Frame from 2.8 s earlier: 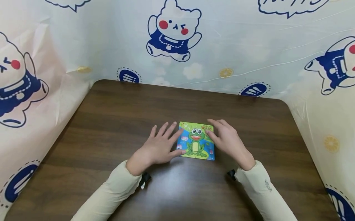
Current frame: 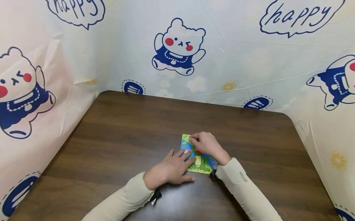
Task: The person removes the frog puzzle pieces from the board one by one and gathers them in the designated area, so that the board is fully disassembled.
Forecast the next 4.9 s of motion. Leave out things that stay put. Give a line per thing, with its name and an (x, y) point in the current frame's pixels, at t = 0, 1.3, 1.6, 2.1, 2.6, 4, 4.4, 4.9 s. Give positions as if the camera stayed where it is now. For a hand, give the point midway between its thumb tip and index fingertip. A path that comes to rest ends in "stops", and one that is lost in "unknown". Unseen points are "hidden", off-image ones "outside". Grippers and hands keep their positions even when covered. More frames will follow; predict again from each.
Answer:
green and blue corner puzzle piece: (187, 142) (187, 142) (188, 141) (188, 141) (188, 141) (233, 127) (235, 126) (232, 132)
right hand: (184, 139) (185, 137) (185, 137) (185, 136) (185, 136) (230, 121) (233, 120) (229, 126)

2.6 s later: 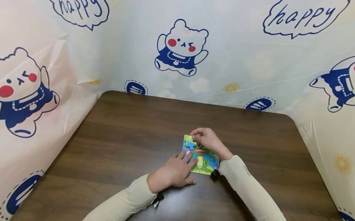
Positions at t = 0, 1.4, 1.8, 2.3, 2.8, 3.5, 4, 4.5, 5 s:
green and blue corner puzzle piece: (190, 142) (236, 128) (238, 127) (235, 133) (234, 141) (233, 146) stops
right hand: (187, 136) (232, 122) (235, 121) (231, 127) (230, 134) (233, 140) (249, 137) (257, 133) (247, 123)

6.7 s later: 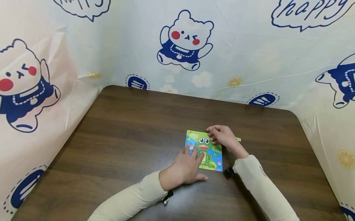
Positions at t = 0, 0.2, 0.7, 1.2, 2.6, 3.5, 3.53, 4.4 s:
right hand: (203, 130) (203, 132) (203, 139) (199, 137) (201, 135) stops

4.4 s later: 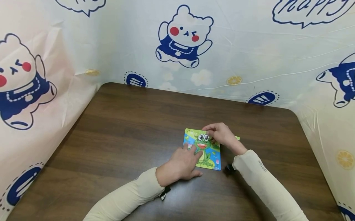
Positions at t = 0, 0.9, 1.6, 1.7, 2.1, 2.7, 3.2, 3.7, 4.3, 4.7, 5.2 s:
frog eyes puzzle piece: (203, 136) (224, 122) (257, 127) (262, 127) (270, 130) (271, 131) (264, 137) (259, 141) (256, 143) stops
right hand: (200, 132) (219, 118) (254, 121) (260, 122) (267, 125) (268, 126) (262, 132) (258, 137) (255, 139) stops

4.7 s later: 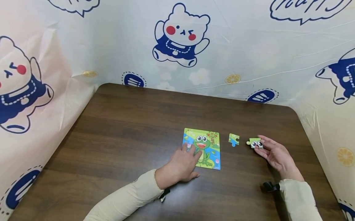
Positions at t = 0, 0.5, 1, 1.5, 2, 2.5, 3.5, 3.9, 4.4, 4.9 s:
right hand: (255, 138) (255, 137) (265, 136) (276, 136) (286, 125) (268, 117) (223, 112) (218, 118) (211, 125) (208, 131)

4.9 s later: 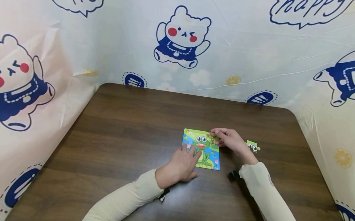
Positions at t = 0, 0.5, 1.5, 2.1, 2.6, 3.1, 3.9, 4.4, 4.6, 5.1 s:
green tree corner puzzle piece: (213, 140) (213, 140) (213, 140) (213, 140) (213, 140) (212, 141) (220, 189) stops
right hand: (208, 131) (205, 133) (204, 133) (203, 131) (203, 135) (204, 137) (206, 137) (218, 178) (215, 189) (215, 187)

